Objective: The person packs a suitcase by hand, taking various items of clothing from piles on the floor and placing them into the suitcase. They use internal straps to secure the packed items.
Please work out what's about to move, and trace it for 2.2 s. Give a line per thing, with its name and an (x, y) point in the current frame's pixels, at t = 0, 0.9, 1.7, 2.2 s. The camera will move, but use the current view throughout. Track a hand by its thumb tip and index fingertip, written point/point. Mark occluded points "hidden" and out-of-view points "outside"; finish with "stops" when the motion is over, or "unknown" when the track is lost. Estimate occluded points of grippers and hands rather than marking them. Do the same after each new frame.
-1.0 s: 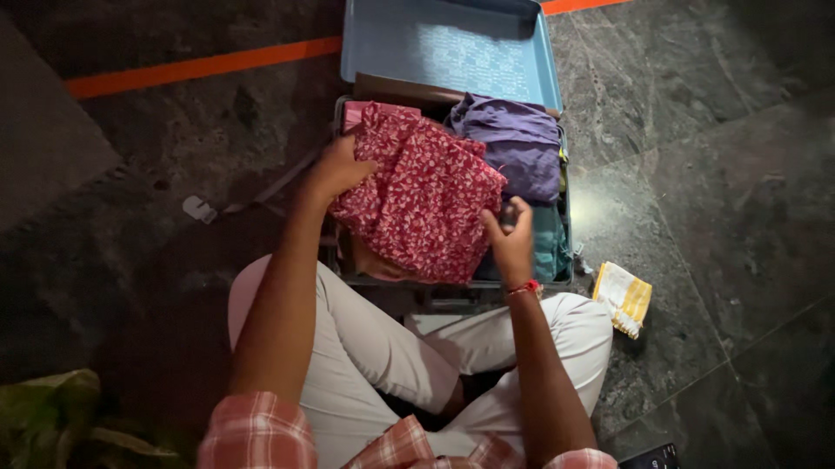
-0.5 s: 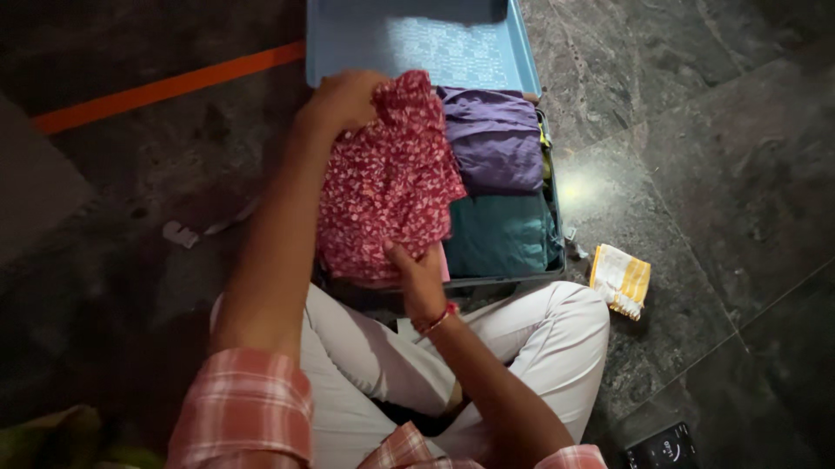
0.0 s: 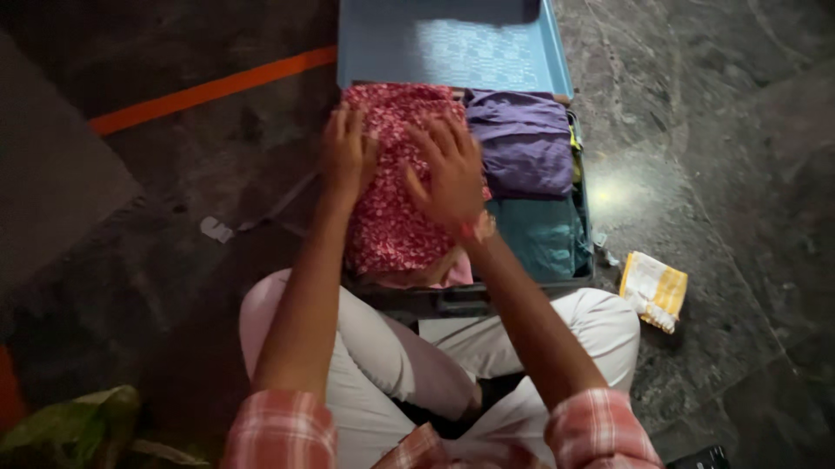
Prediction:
left hand: (369, 128)/(359, 100) (372, 141)/(365, 119) (371, 253)/(374, 162) (367, 266)/(373, 200)
right hand: (411, 171)/(415, 139) (389, 154)/(392, 119) (410, 246)/(405, 180) (348, 161)/(347, 119)

